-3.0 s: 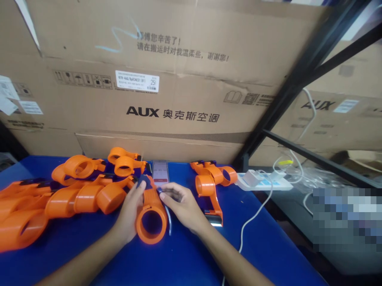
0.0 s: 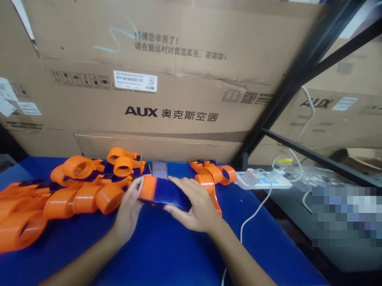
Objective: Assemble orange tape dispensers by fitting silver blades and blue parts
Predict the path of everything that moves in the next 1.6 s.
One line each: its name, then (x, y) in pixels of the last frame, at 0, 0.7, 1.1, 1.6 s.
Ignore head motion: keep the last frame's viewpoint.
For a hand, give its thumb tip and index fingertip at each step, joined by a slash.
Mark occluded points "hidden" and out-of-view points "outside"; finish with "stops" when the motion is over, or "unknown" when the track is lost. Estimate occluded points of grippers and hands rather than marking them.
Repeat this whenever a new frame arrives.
orange tape dispenser with blue part: (162, 193) (156, 197) (166, 182) (179, 182)
left hand: (138, 186)/(147, 177) (143, 179)/(148, 183) (150, 183)/(153, 176) (155, 189)/(159, 187)
right hand: (166, 206)/(168, 178) (165, 202)/(163, 178) (166, 195)/(168, 172) (171, 187)/(180, 175)

